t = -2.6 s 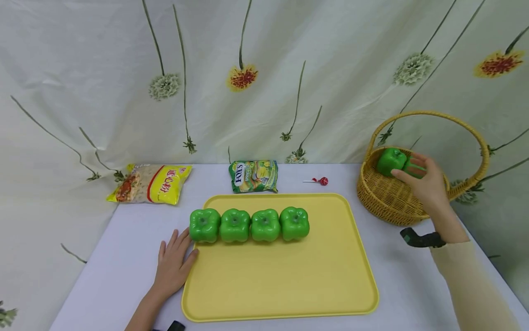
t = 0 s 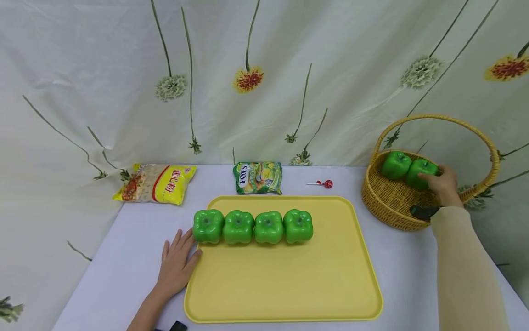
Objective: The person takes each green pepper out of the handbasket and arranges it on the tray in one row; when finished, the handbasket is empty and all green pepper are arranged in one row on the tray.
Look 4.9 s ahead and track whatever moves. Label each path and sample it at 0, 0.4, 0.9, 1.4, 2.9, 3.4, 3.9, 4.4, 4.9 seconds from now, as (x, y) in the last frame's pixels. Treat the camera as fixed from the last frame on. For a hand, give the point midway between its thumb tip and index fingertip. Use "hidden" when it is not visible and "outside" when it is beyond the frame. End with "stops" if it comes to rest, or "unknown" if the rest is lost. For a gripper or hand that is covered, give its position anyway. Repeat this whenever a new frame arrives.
green bell pepper: (422, 174) (422, 174) (426, 174) (430, 164) (337, 224) (330, 225) stops
right hand: (420, 169) (421, 170) (427, 168) (431, 161) (334, 221) (327, 222) (324, 222) (326, 221) (379, 185)

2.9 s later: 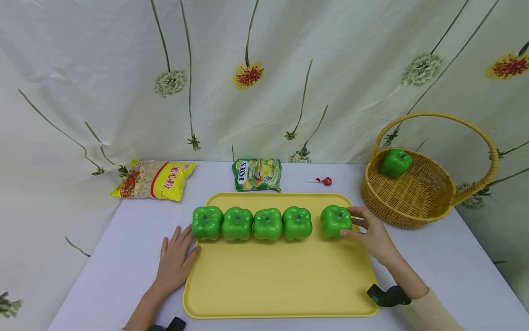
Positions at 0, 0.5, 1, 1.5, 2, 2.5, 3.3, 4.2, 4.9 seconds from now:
right hand: (334, 218) (326, 219) (323, 220) (325, 219) (378, 183) (429, 135) (408, 146) (391, 157) (390, 160)

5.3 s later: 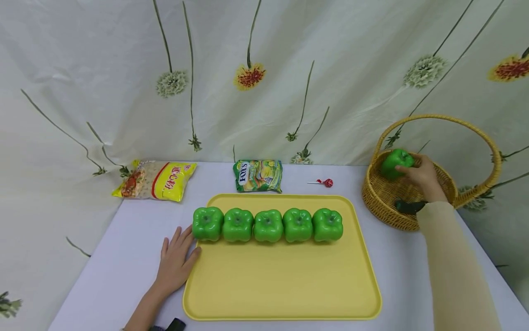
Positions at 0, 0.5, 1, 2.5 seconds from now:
green bell pepper: (398, 164) (411, 161) (416, 181) hidden
right hand: (393, 160) (409, 157) (414, 180) unknown

